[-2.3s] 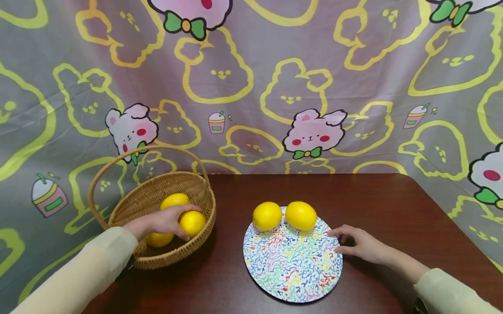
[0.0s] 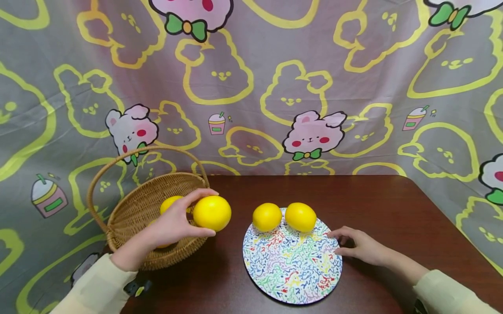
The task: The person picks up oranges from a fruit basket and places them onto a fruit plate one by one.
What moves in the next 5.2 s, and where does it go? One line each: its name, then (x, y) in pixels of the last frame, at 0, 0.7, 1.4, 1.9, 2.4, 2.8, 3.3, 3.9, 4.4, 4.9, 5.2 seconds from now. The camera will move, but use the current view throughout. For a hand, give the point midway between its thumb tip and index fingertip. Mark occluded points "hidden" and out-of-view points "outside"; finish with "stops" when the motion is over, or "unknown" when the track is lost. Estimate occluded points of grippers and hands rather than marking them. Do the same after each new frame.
yellow citrus fruit: (211, 214) (233, 222) (251, 238) (254, 243) (254, 243) (256, 245) (260, 247) (265, 249) (264, 251) (260, 255) (260, 259)
left hand: (215, 214) (238, 223) (257, 240) (260, 245) (259, 245) (262, 246) (265, 248) (265, 249) (263, 250) stops

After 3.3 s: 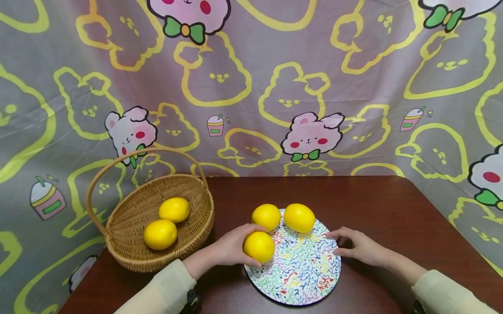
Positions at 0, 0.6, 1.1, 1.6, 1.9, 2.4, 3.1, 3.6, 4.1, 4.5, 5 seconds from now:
yellow citrus fruit: (259, 248) (264, 250) (263, 252) (259, 256) (258, 260) stops
left hand: (264, 249) (263, 250) (262, 251) (259, 252) (259, 251) (252, 248) (212, 231) (193, 223) (176, 223) (168, 221) (163, 223)

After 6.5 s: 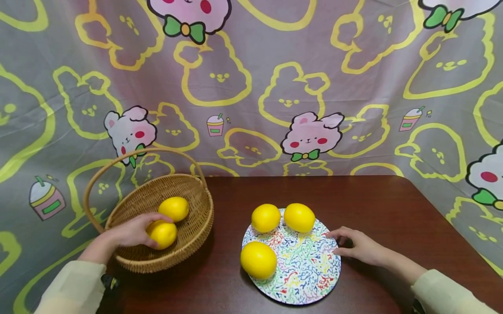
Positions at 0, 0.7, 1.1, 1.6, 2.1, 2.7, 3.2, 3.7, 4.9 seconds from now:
yellow citrus fruit: (162, 235) (168, 233) (171, 236) (171, 237) (171, 234) (167, 230) (167, 221) (170, 214) (195, 203)
left hand: (166, 236) (169, 234) (174, 238) (174, 240) (176, 238) (174, 230) (173, 220) (176, 213) (200, 202)

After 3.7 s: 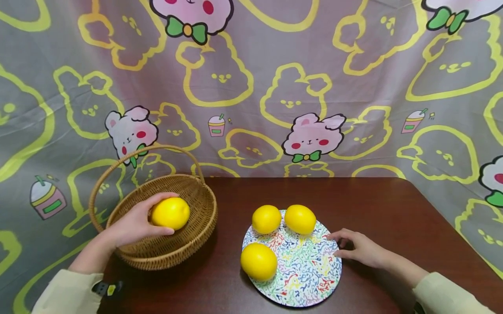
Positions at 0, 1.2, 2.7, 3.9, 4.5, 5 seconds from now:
yellow citrus fruit: (171, 215) (196, 204) (253, 214) (286, 232) (288, 240) (290, 244)
left hand: (177, 214) (201, 203) (259, 215) (293, 233) (293, 242) (295, 246)

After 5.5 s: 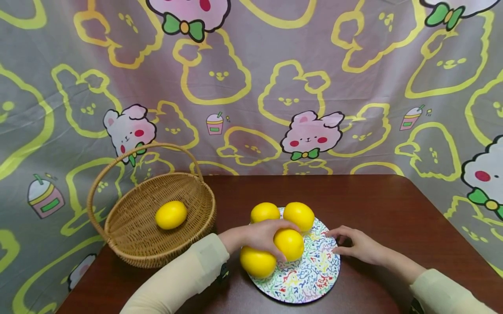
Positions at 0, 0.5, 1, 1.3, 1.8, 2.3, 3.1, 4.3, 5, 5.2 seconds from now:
left hand: (293, 247) (293, 246) (292, 246) (292, 245) (289, 241) (275, 234) (241, 225) (188, 203) (179, 204) (179, 206)

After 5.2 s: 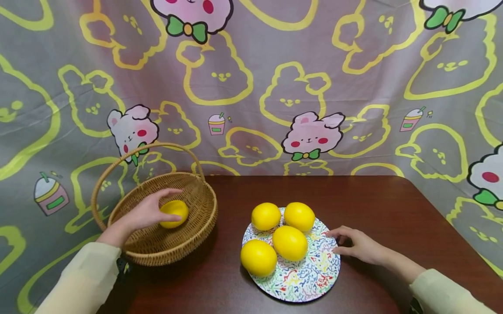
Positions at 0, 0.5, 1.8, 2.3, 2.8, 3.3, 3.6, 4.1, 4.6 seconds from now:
yellow citrus fruit: (174, 214) (174, 213) (173, 224) (174, 224) (176, 218) (176, 216) (179, 214) (197, 212) (210, 210)
left hand: (181, 204) (179, 209) (177, 226) (178, 225) (181, 218) (182, 216) (184, 214) (201, 211) (214, 210)

